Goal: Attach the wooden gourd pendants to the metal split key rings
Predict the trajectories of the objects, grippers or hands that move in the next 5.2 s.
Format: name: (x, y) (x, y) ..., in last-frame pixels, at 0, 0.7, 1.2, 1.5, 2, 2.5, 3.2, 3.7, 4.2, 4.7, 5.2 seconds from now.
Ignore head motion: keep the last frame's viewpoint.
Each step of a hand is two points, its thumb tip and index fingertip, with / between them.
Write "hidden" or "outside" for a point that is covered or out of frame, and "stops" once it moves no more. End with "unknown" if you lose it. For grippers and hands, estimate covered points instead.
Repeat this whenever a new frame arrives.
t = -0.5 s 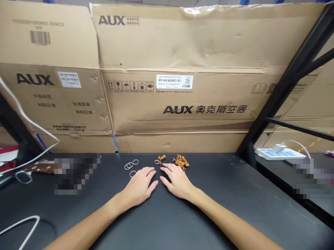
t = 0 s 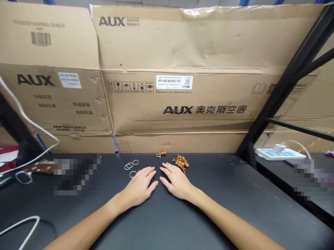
wooden gourd pendant: (180, 165) (180, 165) (180, 163) (174, 167) (162, 176) (159, 175) (165, 175) (163, 174) (162, 172) stops
metal split key ring: (133, 174) (133, 174) (133, 174) (133, 174) hidden hidden (153, 175) (157, 176) (160, 177) (155, 176) (154, 186)
left hand: (157, 182)/(158, 172) (157, 182)/(158, 172) (157, 182)/(158, 172) (156, 182)/(157, 172) (157, 182)/(157, 173) (153, 178)/(157, 172) (153, 178)/(154, 175) (152, 176)/(153, 177) (154, 179)/(161, 177) (153, 177)/(155, 180) (152, 170)/(152, 177)
right hand: (162, 178)/(160, 168) (162, 178)/(160, 168) (164, 174)/(166, 165) (164, 175)/(162, 169) (168, 174)/(159, 170) (162, 178)/(158, 173) (165, 175)/(162, 174) stops

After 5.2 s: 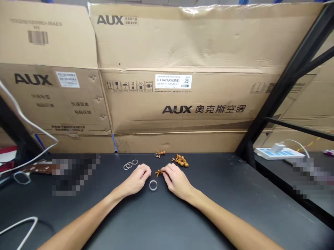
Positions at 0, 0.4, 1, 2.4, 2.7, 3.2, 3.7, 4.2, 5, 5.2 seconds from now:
wooden gourd pendant: (160, 172) (160, 173) (159, 172) (164, 174) (164, 176) (164, 178) stops
metal split key ring: (153, 185) (153, 185) (153, 187) (152, 175) (153, 176) (155, 177) (156, 177) hidden hidden hidden
left hand: (151, 170)/(151, 177) (158, 189)/(155, 183) (154, 181)/(156, 183) (150, 170)/(151, 176) (151, 172)/(152, 177) (153, 175)/(152, 181) (154, 177)/(154, 181) stops
right hand: (165, 173)/(161, 173) (165, 173)/(161, 173) (165, 173)/(161, 172) (165, 174)/(163, 174) (164, 175)/(161, 177) (161, 176)/(159, 178) (159, 178)/(159, 178) (159, 180)/(158, 182) stops

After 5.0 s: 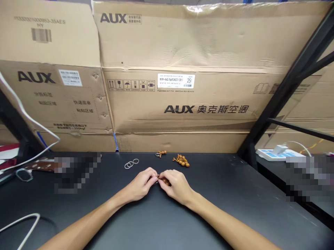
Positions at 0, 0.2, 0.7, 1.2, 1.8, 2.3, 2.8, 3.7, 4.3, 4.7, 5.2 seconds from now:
wooden gourd pendant: (164, 181) (164, 179) (164, 179) (164, 176) (164, 177) (164, 178) (164, 178) (164, 179) (162, 173) (158, 154) (158, 154)
metal split key ring: hidden hidden hidden (158, 176) (157, 177) (157, 176) (157, 176) (157, 177) (156, 177) (152, 156) (152, 156)
left hand: (158, 175)/(157, 184) (157, 175)/(155, 183) (158, 181)/(157, 184) (156, 178)/(157, 182) (157, 181)/(155, 185) (156, 180)/(156, 184) (155, 180)/(157, 183) (156, 181)/(156, 184) (158, 184)/(153, 187) (155, 182)/(157, 172) (155, 181)/(158, 172)
right hand: (160, 180)/(160, 181) (161, 179)/(161, 180) (161, 178)/(160, 180) (163, 176)/(160, 173) (161, 178)/(160, 179) (160, 178)/(160, 180) (160, 178)/(161, 180) (159, 180)/(160, 181) (160, 179)/(164, 186) (161, 179)/(159, 169) (161, 179)/(159, 169)

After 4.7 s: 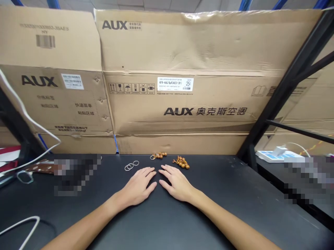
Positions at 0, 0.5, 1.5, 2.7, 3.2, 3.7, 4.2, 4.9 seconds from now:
wooden gourd pendant: (179, 162) (179, 162) (178, 162) (163, 172) stops
metal split key ring: (136, 163) (136, 163) hidden (156, 179) (155, 177) (155, 175) (160, 184) (153, 180)
left hand: (155, 184)/(157, 174) (155, 184)/(158, 174) (153, 178)/(153, 169) (154, 181)/(155, 182) (152, 178)/(154, 181) (151, 174)/(152, 178) (154, 179)/(155, 179) (155, 185)/(156, 183)
right hand: (161, 181)/(159, 171) (161, 181)/(159, 171) (172, 169)/(171, 163) (166, 174)/(166, 176) stops

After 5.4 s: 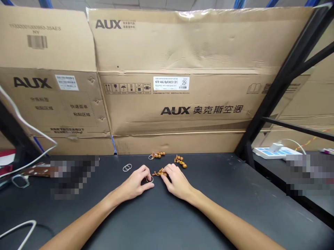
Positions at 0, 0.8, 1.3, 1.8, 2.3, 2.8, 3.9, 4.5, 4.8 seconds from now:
wooden gourd pendant: (160, 172) (160, 172) (159, 174) (160, 176) (160, 176) (161, 176) (161, 178) stops
left hand: (153, 183)/(150, 183) (149, 179)/(149, 182) (148, 173)/(149, 178) (153, 176)/(152, 183) (154, 177)/(152, 184) (154, 176)/(152, 183) (153, 176)/(151, 184) (156, 182)/(152, 189) (157, 182)/(150, 190)
right hand: (163, 174)/(163, 177) (163, 175)/(163, 177) (162, 176)/(160, 178) (161, 179)/(158, 179) stops

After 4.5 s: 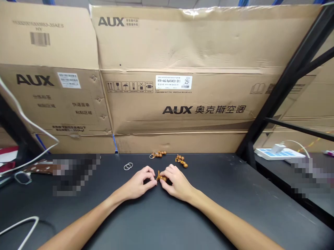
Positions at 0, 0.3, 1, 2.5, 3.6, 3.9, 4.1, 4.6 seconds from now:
wooden gourd pendant: (162, 178) (162, 178) (162, 178) (163, 174) (162, 172) (162, 171) (162, 157) (162, 157)
metal split key ring: (156, 178) (155, 179) (156, 178) (156, 178) (154, 175) (155, 175) (157, 159) (157, 159)
left hand: (157, 181)/(153, 187) (158, 181)/(151, 188) (156, 178)/(156, 186) (154, 176)/(155, 182) (154, 175)/(154, 181) (156, 182)/(154, 184) (156, 182)/(157, 172) (155, 182)/(157, 171)
right hand: (162, 180)/(160, 179) (161, 180)/(160, 179) (162, 181)/(160, 180) (163, 176)/(163, 176) (163, 174)/(161, 172) (162, 177)/(165, 181) (161, 180)/(158, 170) (161, 180)/(158, 170)

